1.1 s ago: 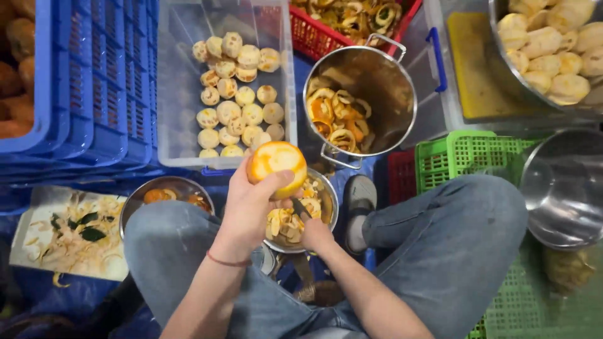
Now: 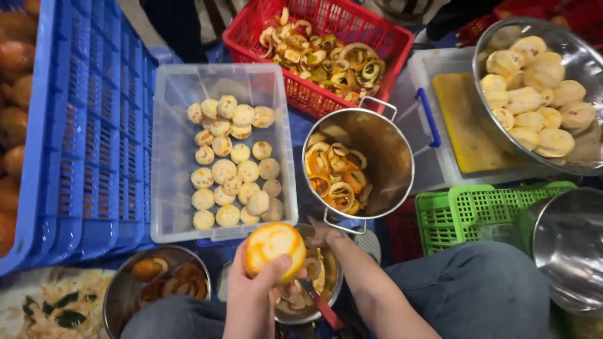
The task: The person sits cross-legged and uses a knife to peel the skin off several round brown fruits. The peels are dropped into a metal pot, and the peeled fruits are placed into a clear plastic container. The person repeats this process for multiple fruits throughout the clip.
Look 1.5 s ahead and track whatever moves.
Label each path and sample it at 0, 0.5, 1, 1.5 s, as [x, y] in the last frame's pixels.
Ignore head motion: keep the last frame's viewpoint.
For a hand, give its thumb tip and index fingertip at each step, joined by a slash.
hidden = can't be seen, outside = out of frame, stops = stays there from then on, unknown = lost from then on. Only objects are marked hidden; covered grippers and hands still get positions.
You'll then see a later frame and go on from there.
partly peeled round orange fruit: [275, 252] [287, 241] [291, 249] [271, 254]
small metal bowl of peels: [305, 275] [308, 272] [305, 295] [305, 295]
left hand: [289, 260]/[274, 236] [302, 242]/[283, 229] [304, 248]/[287, 230] [285, 255]/[273, 238]
right hand: [300, 244]/[308, 216] [301, 244]/[310, 216] [331, 259]/[345, 237] [341, 312]/[342, 289]

